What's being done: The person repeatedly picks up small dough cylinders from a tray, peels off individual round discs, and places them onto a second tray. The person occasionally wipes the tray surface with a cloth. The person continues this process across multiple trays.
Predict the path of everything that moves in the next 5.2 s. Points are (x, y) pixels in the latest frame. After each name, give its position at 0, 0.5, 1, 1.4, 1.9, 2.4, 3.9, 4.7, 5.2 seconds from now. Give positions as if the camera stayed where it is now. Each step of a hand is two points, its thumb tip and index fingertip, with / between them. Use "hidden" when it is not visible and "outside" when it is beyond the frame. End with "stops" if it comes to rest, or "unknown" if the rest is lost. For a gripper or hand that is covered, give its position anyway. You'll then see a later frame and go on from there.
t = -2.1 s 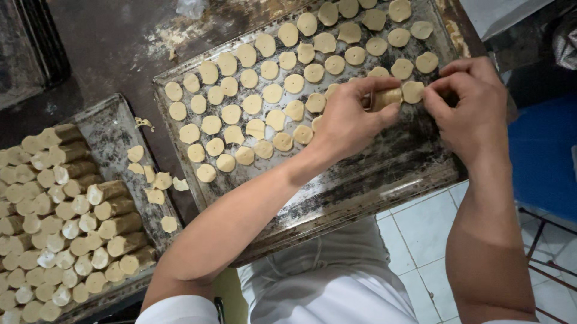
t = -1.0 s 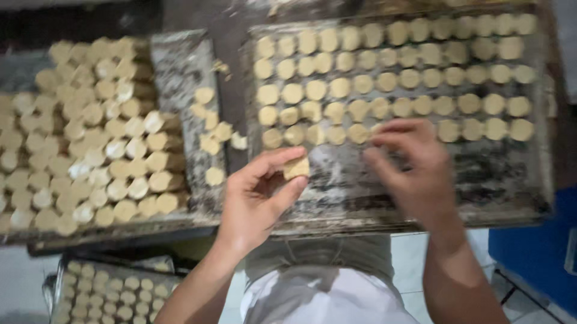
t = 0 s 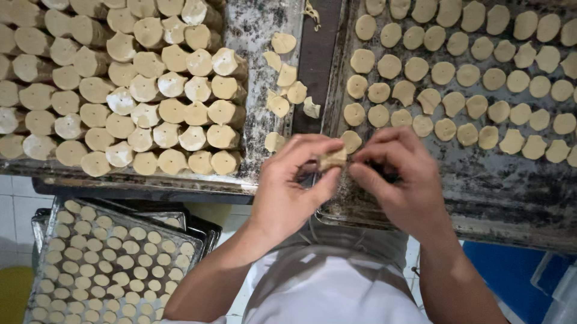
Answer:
cylinder of stacked dough discs: (333, 160) (350, 158) (376, 157) (394, 160) (421, 154) (445, 154) (486, 155) (534, 154) (547, 160)
left hand: (338, 173)/(343, 143) (355, 173)/(361, 142) (379, 169)/(386, 140) (395, 172)/(403, 144) (421, 167)/(429, 142) (442, 168)/(455, 142) (485, 167)/(491, 145) (530, 165)/(521, 150) (540, 171)/(525, 164)
right hand: (355, 166)/(363, 158) (375, 161)/(387, 154) (407, 153)/(418, 147) (416, 162)/(421, 155) (442, 163)/(449, 156) (466, 158)/(473, 153) (503, 164)/(511, 159) (534, 164)/(548, 164) (551, 176)/(551, 173)

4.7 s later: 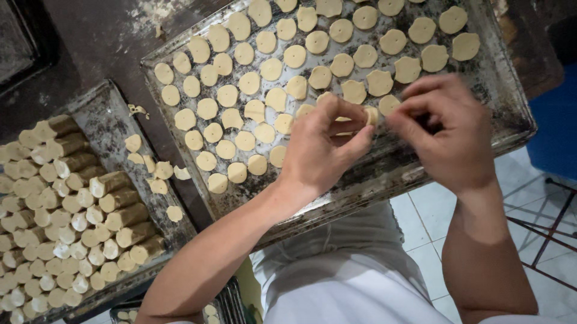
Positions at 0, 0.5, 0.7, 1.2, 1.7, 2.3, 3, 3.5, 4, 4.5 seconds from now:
cylinder of stacked dough discs: (368, 117) (388, 114) (384, 108) (420, 94) (421, 100) (280, 201) hidden hidden hidden hidden
cylinder of stacked dough discs with floury end: (108, 184) (108, 184) (108, 184) (108, 184) (108, 184) (108, 184) (108, 184) (135, 198) (168, 214) (208, 235)
left hand: (370, 130)/(358, 119) (387, 128)/(374, 126) (383, 122)/(375, 121) (417, 102)/(412, 98) (419, 113)/(416, 108) (272, 215)/(270, 207) (218, 251)/(211, 227) (138, 205)/(124, 191) (117, 190)/(121, 168) (222, 247)/(208, 213)
right hand: (390, 118)/(402, 111) (401, 126)/(403, 121) (421, 97)/(431, 98) (452, 82)/(462, 81) (490, 72)/(500, 74) (293, 208)/(299, 194) (252, 218)/(252, 205) (248, 215)/(246, 202) (234, 231)/(225, 221) (242, 231)/(240, 217)

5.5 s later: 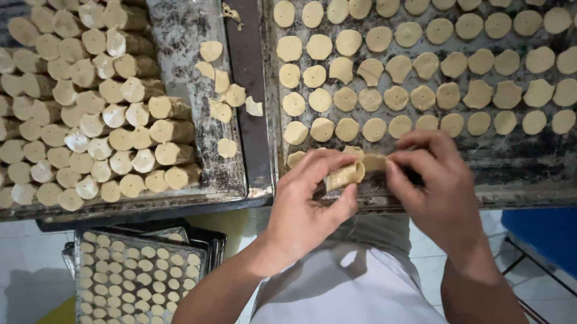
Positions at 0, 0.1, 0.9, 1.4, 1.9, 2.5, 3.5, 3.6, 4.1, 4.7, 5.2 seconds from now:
cylinder of stacked dough discs with floury end: (344, 176) (344, 175) (375, 167) (364, 167) (343, 162) (361, 157) (400, 158) (404, 160) (433, 151) (457, 150) (499, 143)
left hand: (351, 188)/(350, 156) (353, 187)/(350, 156) (382, 180)/(385, 146) (376, 178)/(380, 140) (354, 178)/(356, 141) (365, 172)/(371, 139) (406, 175)/(412, 142) (409, 175)/(415, 144) (437, 165)/(446, 134) (458, 163)/(465, 136) (500, 156)/(507, 132)
right hand: (386, 167)/(393, 159) (395, 159)/(403, 153) (422, 161)/(439, 145) (396, 230)/(407, 195) (378, 224)/(404, 200) (351, 230)/(377, 189) (425, 172)/(432, 158) (424, 170)/(428, 160) (448, 164)/(453, 155) (476, 163)/(480, 152) (511, 157)/(518, 150)

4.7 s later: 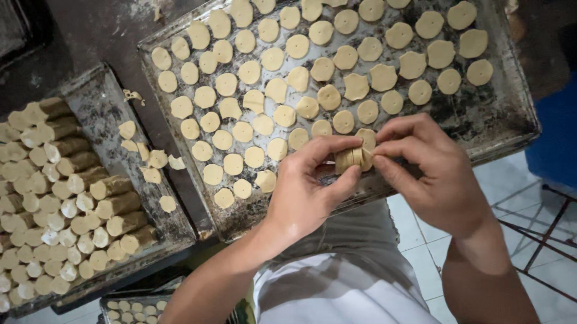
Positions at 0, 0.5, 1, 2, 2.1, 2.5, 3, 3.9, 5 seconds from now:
cylinder of stacked dough discs with floury end: (351, 159) (384, 141) (406, 135) (434, 123) (434, 121) (467, 115) (484, 113) (214, 244) (228, 248)
left hand: (357, 170)/(358, 142) (390, 153)/(394, 126) (413, 146)/(419, 122) (442, 131)/(448, 107) (439, 129)/(447, 104) (475, 126)/(482, 99) (491, 130)/(509, 92) (222, 257)/(203, 228) (237, 265)/(220, 257)
right hand: (377, 163)/(378, 152) (410, 147)/(415, 138) (427, 144)/(431, 134) (462, 129)/(464, 124) (478, 113)/(484, 112) (490, 113)/(494, 110) (522, 131)/(529, 125) (234, 247)/(237, 233) (250, 256)/(250, 245)

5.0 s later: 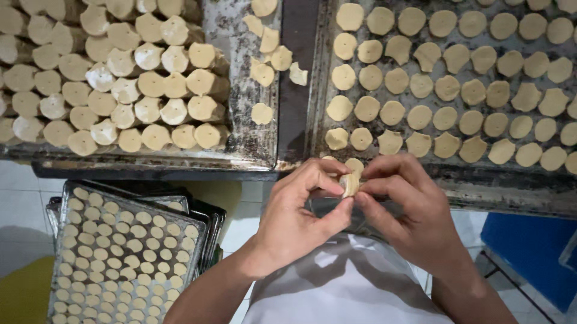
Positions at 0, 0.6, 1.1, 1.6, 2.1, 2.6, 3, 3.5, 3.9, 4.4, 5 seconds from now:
cylinder of stacked dough discs with floury end: (350, 184) (381, 184) (413, 179) (445, 173) (472, 174) (506, 177) hidden hidden hidden hidden hidden
cylinder of stacked dough discs: (207, 57) (207, 57) (207, 57) (207, 57) (207, 57) (207, 57) (207, 57) (207, 57) (207, 57) (207, 57) (332, 96)
left hand: (351, 206)/(338, 191) (379, 202)/(368, 193) (409, 196)/(402, 186) (439, 190)/(434, 183) (469, 188)/(463, 181) (489, 186)/(487, 182) (494, 186)/(527, 167) (496, 180)/(527, 157) (223, 51)/(204, 43) (292, 84)/(281, 69) (202, 62)/(198, 42)
right hand: (358, 202)/(366, 191) (395, 195)/(399, 186) (427, 191)/(431, 181) (462, 183)/(470, 175) (487, 178)/(495, 174) (506, 185)/(514, 177) (539, 176)/(542, 172) (504, 162)/(513, 155) (507, 165)/(508, 153) (504, 165)/(505, 153) (501, 167)/(516, 160)

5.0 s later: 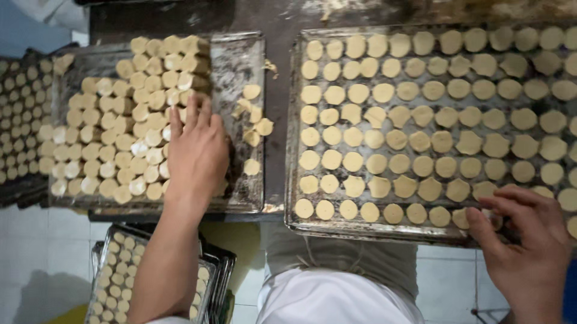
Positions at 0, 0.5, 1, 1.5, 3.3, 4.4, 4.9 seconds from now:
metal baking tray of dough discs: (437, 133) (437, 133) (437, 133) (437, 133) (377, 147) outside outside
cylinder of stacked dough discs: (301, 155) (393, 184) (490, 227) (512, 236) hidden hidden hidden
left hand: (215, 134)/(213, 121) (397, 206)/(403, 166) (495, 243)/(502, 214) (516, 254)/(523, 229) (270, 185)/(247, 161) outside (242, 160)/(231, 138)
right hand: (476, 215)/(490, 208) (544, 232)/(561, 228) (501, 250)/(507, 241) (536, 252)/(549, 247) (489, 150)/(497, 144) (169, 281)/(165, 260) (340, 246)/(338, 228)

